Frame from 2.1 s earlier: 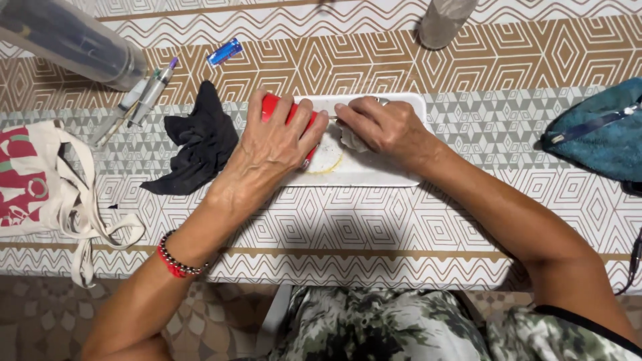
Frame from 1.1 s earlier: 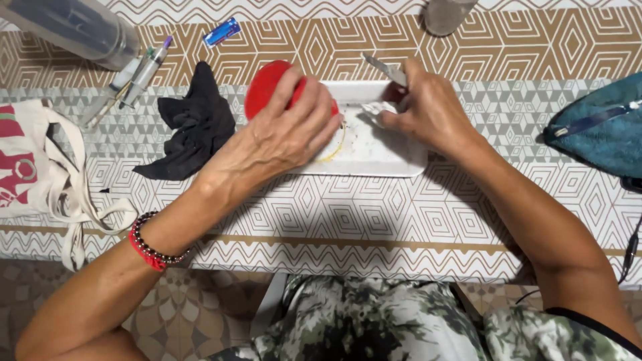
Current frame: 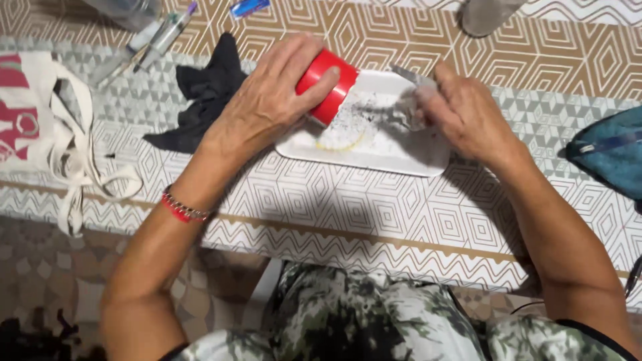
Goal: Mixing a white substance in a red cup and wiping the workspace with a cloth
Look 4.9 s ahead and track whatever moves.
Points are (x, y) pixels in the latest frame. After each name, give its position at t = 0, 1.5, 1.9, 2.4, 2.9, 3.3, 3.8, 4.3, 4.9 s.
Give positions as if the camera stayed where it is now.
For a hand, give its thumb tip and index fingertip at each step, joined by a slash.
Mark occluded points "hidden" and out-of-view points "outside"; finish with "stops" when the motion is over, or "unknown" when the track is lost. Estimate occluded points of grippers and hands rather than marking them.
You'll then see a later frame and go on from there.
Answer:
red plastic cup: (323, 86) (333, 109) (330, 106) (342, 104) (349, 120) (353, 123) (354, 123) (354, 122) (354, 128)
small metal knife: (414, 78) hidden hidden (346, 131) (356, 116) (341, 133) hidden hidden hidden
left hand: (316, 83)/(332, 72) (337, 113)/(338, 90) (334, 113)/(336, 96) (342, 109)/(331, 75) (371, 140)/(347, 76) (369, 146)/(352, 88) (374, 152)/(352, 85) (361, 135)/(343, 90) (370, 145)/(352, 93)
right hand: (424, 87)/(430, 101) (371, 125)/(355, 105) (365, 127)/(349, 116) (358, 141)/(342, 126) (369, 120)/(366, 106) (352, 134)/(349, 133) (358, 124)/(362, 122) (347, 155)/(340, 151) (354, 138)/(352, 128)

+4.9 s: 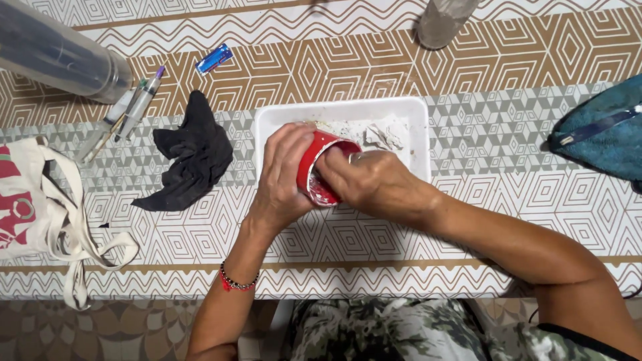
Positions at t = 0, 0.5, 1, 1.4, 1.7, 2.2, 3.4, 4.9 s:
red plastic cup: (325, 166) (325, 166) (311, 160) (310, 158) (304, 157) (313, 146) (308, 132) (313, 144)
small metal knife: hidden hidden hidden hidden hidden (321, 162) (355, 113) hidden
left hand: (346, 178)/(314, 136) (340, 177)/(314, 134) (325, 163)/(300, 133) (313, 158)/(312, 147) (305, 153)/(314, 156) (320, 156)/(288, 126) (258, 111)/(291, 87) (279, 149)/(295, 105)
right hand: (328, 174)/(325, 164) (332, 176)/(328, 173) (338, 168)/(334, 149) (343, 171)/(335, 164) (322, 188)/(334, 204) (316, 204)/(310, 170) (362, 120)/(357, 114) (322, 166)/(325, 176)

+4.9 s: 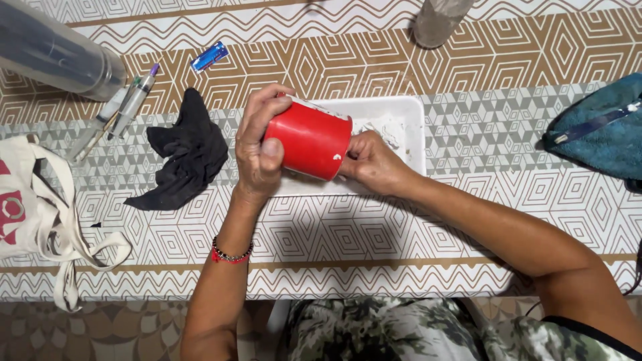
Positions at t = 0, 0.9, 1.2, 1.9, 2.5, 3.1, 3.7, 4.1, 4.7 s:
red plastic cup: (308, 140) (301, 147) (275, 124) (297, 145) (293, 143) (289, 141) (289, 146) (297, 146) (304, 144)
small metal knife: hidden (358, 127) (344, 131) (306, 129) hidden hidden hidden hidden (301, 149)
left hand: (273, 145)/(290, 101) (314, 175)/(311, 129) (233, 126)/(235, 68) (266, 105)/(304, 107) (259, 96)/(290, 88) (254, 100)/(287, 91) (257, 100)/(287, 93) (259, 103)/(284, 97) (268, 103)/(294, 97)
right hand: (317, 163)/(320, 173) (368, 129)/(366, 129) (378, 123)/(379, 115) (301, 182)/(310, 117) (321, 144)/(286, 127) (323, 159)/(294, 125) (312, 153)/(288, 137) (325, 171)/(302, 163) (324, 162)/(310, 160)

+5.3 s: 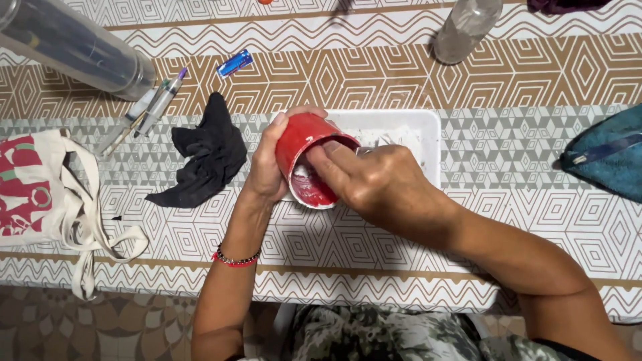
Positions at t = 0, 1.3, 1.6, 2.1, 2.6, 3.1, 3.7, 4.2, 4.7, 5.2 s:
left hand: (283, 113)/(322, 108) (273, 108)/(309, 106) (276, 109)/(313, 111) (275, 110)/(307, 110) (279, 107)/(310, 110) (284, 112)/(316, 112) (280, 113)/(317, 111) (292, 115)/(329, 115) (293, 116)/(327, 125) (280, 114)/(314, 116)
right hand: (325, 164)/(312, 152) (332, 177)/(319, 172) (326, 165)/(317, 154) (323, 185)/(310, 179) (328, 161)/(318, 153) (322, 166)/(312, 149) (322, 164)/(311, 152) (334, 188)/(327, 181) (328, 211)/(322, 211) (347, 158)/(315, 144)

